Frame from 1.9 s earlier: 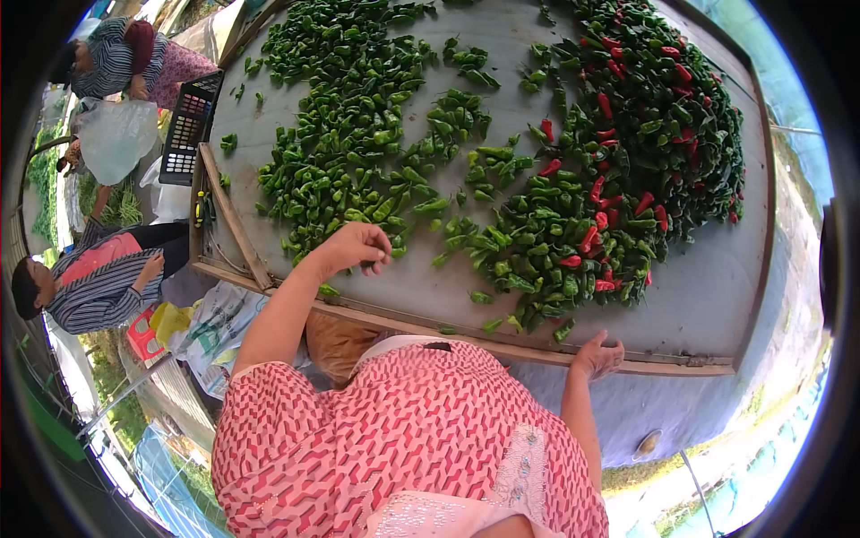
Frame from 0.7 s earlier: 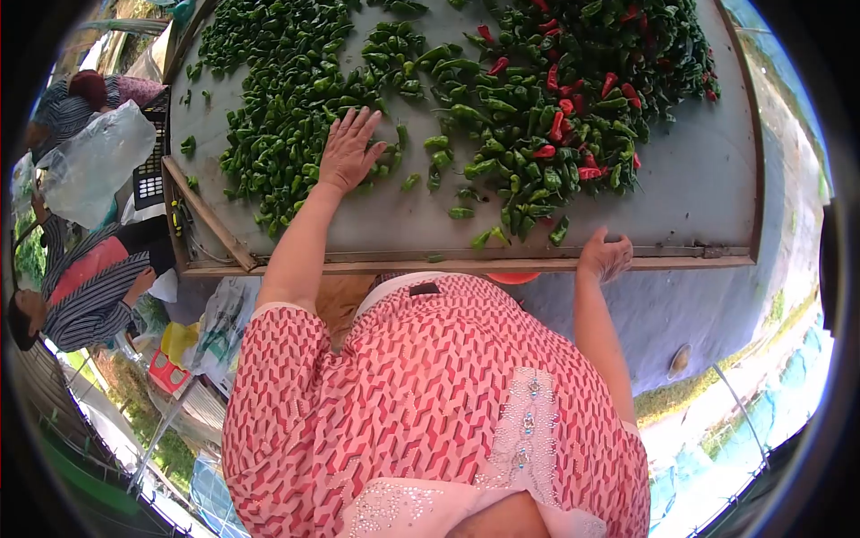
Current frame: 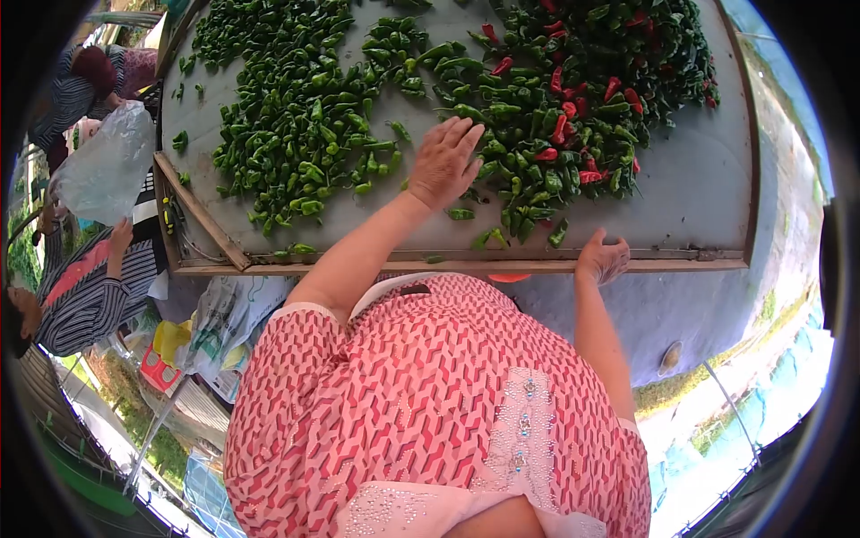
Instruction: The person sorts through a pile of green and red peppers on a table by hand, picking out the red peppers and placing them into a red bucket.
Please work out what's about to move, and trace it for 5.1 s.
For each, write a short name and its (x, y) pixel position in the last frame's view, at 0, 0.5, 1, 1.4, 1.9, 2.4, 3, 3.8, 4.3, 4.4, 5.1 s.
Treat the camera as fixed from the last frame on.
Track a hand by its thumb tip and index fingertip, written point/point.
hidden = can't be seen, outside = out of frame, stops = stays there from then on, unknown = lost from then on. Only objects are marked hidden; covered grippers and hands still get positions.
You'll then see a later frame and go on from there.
small green pepper: hidden hidden hidden hidden hidden hidden hidden (412, 278) (391, 261) (393, 255) (404, 250)
left hand: (479, 161)/(481, 128) (427, 103)/(425, 66) (332, 102)/(324, 91) (387, 58)/(382, 52) (387, 68)/(383, 67) (330, 136)/(330, 132) (362, 228)/(362, 223) (408, 288)/(406, 272) (395, 249)/(395, 248) (389, 242)/(391, 245) (393, 252)/(395, 260)
right hand: (601, 230)/(620, 240) (602, 233)/(621, 242) (601, 230)/(621, 240) (601, 231)/(621, 241) (601, 229)/(621, 239) (600, 229)/(619, 239) (600, 230)/(616, 238) (414, 299)/(414, 279) (393, 286)/(399, 269) (393, 276)/(399, 260) (406, 259)/(395, 239)

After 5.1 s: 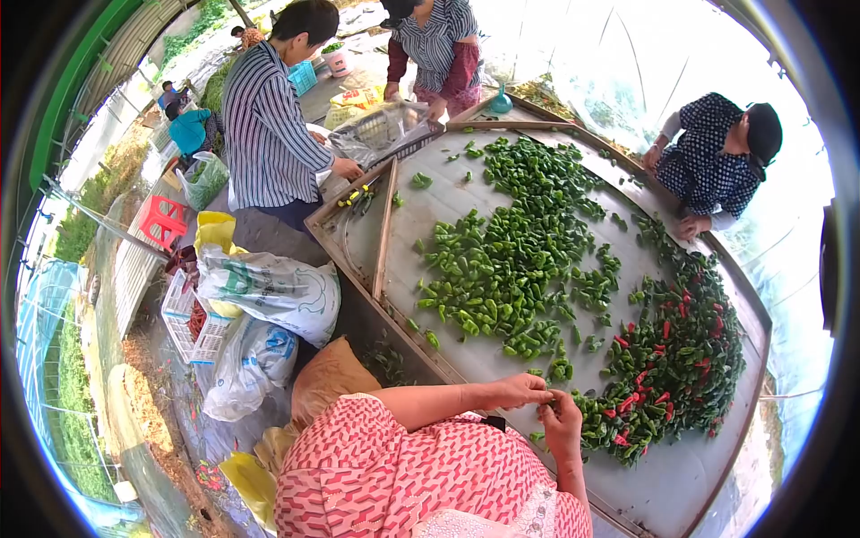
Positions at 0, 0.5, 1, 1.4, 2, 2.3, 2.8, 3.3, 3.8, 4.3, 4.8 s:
small green pepper: (551, 401) (545, 406) (546, 402) (526, 280) hidden hidden hidden hidden hidden hidden hidden
left hand: (553, 396)/(540, 402) (547, 401)/(538, 402) (545, 401)/(547, 396) (525, 285)/(522, 273) (233, 111)/(216, 115) (359, 227)/(360, 230) (381, 360)/(378, 358) (379, 309)/(374, 300) (539, 343)/(546, 334) (603, 378)/(607, 374) (626, 348)/(625, 348)
right hand: (545, 407)/(547, 393) (542, 412)/(543, 410) (548, 416)/(548, 413) (549, 432)/(548, 430) (553, 430)/(551, 428) (553, 444)/(552, 442) (595, 472)/(596, 469) (612, 506)/(618, 521) (604, 509)/(587, 512) (605, 510)/(588, 512) (593, 511)/(578, 520)

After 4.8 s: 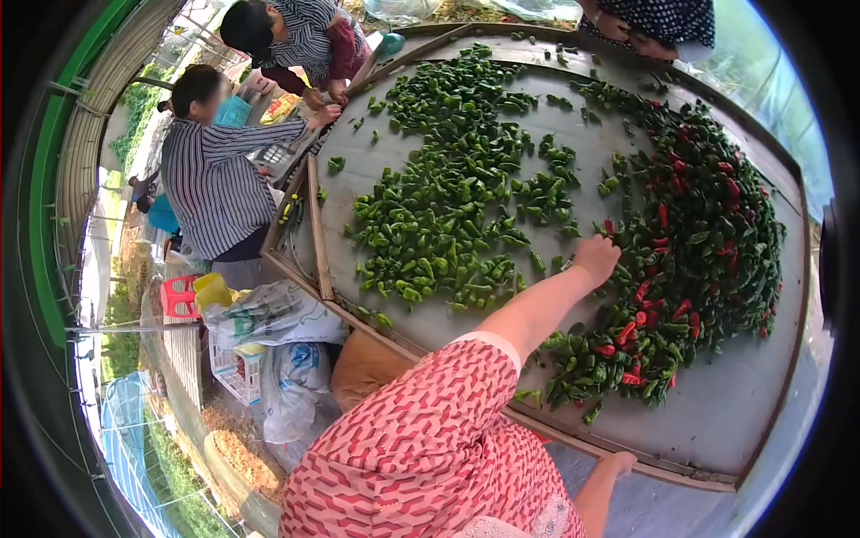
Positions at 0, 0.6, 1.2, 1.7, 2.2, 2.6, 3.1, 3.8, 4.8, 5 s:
handful of red peppers: hidden (538, 233) (611, 223) (614, 240) (575, 226) hidden hidden (604, 284) (618, 326) (608, 335)
left hand: (609, 259)/(609, 259) (543, 224)/(545, 217) (615, 231)/(608, 219) (611, 250)/(613, 238) (586, 225)/(584, 224) (653, 291)/(639, 269) (638, 312)/(637, 285) (600, 293)/(601, 280) (607, 328)/(623, 328) (595, 332)/(616, 333)
right hand: (632, 455)/(618, 466) (634, 460)/(617, 463) (638, 455)/(622, 461) (637, 456)/(621, 459) (636, 456)/(620, 460) (636, 457)/(621, 459) (637, 456)/(622, 457) (636, 456)/(622, 459) (639, 453)/(626, 459) (645, 434)/(668, 437)

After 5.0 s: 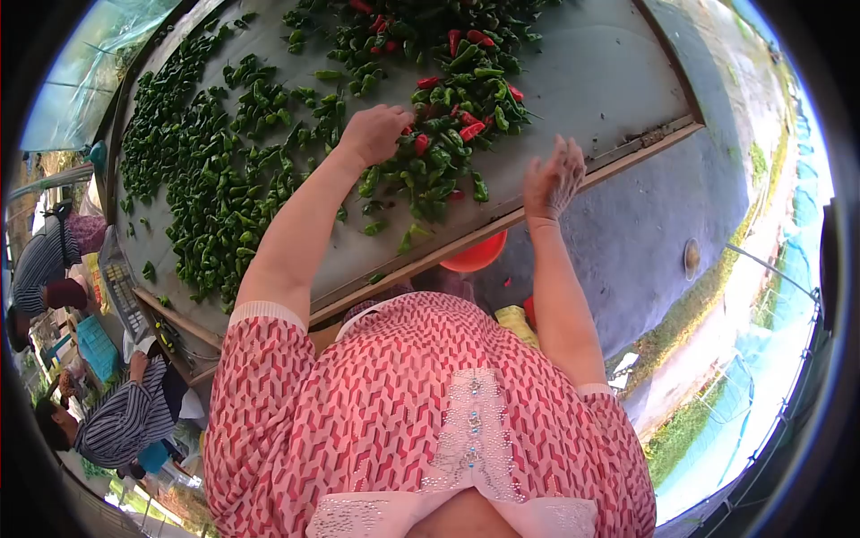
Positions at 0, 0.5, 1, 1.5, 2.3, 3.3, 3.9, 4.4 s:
handful of red peppers: (404, 129) (359, 140) (310, 155) (309, 189) (315, 192) (309, 192) (310, 199) (465, 273)
handful of red peppers: hidden hidden hidden hidden (377, 156) (376, 120) (377, 109) (513, 293)
left hand: (391, 140)/(410, 120) (380, 160)/(394, 134) (319, 152)/(314, 135) (322, 185)/(317, 174) (327, 192)/(322, 178) (322, 194)/(319, 179) (314, 196)/(312, 179) (478, 294)/(480, 272)
right hand: (543, 157)/(566, 137) (463, 147)/(467, 137) (406, 108)/(415, 95) (388, 119)/(387, 113) (384, 158)/(385, 148) (371, 133)/(379, 117) (361, 108)/(367, 106) (504, 269)/(499, 273)

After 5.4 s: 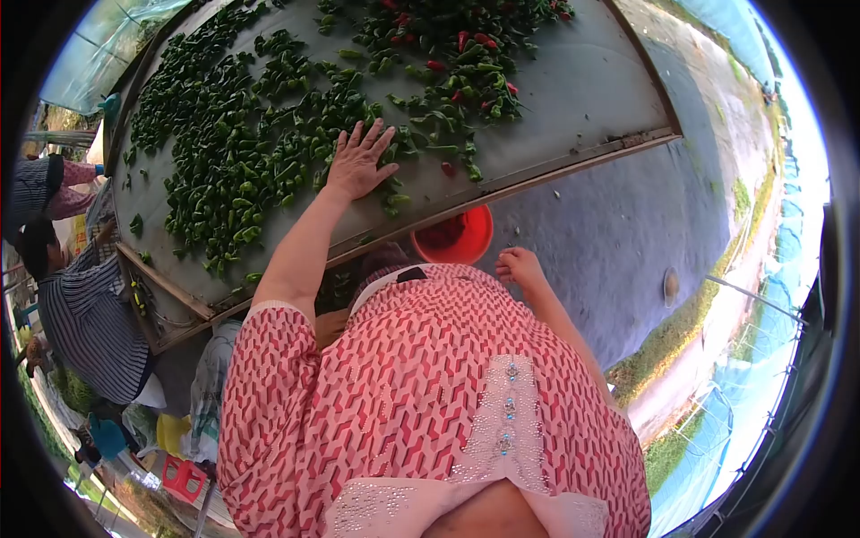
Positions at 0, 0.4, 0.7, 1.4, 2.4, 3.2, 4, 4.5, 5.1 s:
left hand: (393, 166)/(392, 129) (306, 196)/(299, 167) (292, 179)/(290, 169) (370, 143)/(371, 138) (361, 145)/(361, 142) (369, 140)/(368, 137) (400, 206)/(409, 185) (264, 180)/(255, 153) (414, 85)/(413, 69)
right hand: (502, 254)/(498, 255) (451, 178)/(456, 170) (441, 164)/(446, 157) (416, 145)/(427, 135) (440, 116)/(442, 107) (464, 107)/(472, 106) (581, 263)/(579, 262) (556, 179)/(558, 189) (552, 169)/(553, 181)

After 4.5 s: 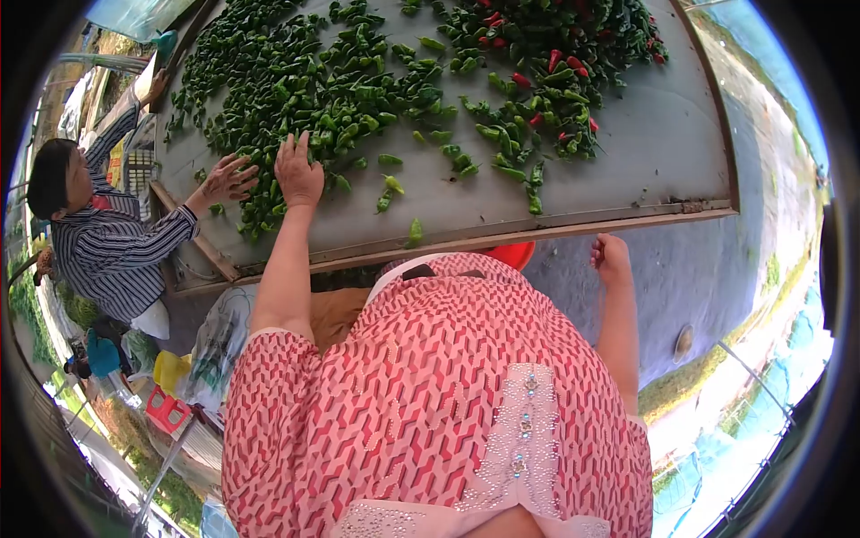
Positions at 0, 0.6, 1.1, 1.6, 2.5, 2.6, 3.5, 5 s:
green pepper with stem: hidden hidden hidden hidden hidden hidden (421, 149) (455, 195)
left hand: (310, 161)/(305, 132) (482, 100)/(485, 83) (570, 116)/(568, 98) (451, 166)/(459, 140) (443, 121)/(437, 119) (437, 119)/(435, 117) (409, 156)/(420, 153) (396, 123)/(402, 137)
right hand: (600, 228)/(600, 239) (599, 216)/(598, 229) (598, 213)/(597, 224) (598, 218)/(595, 231) (533, 190)/(539, 181) (525, 184)/(531, 175) (430, 157)/(427, 165) (453, 179)/(451, 193)

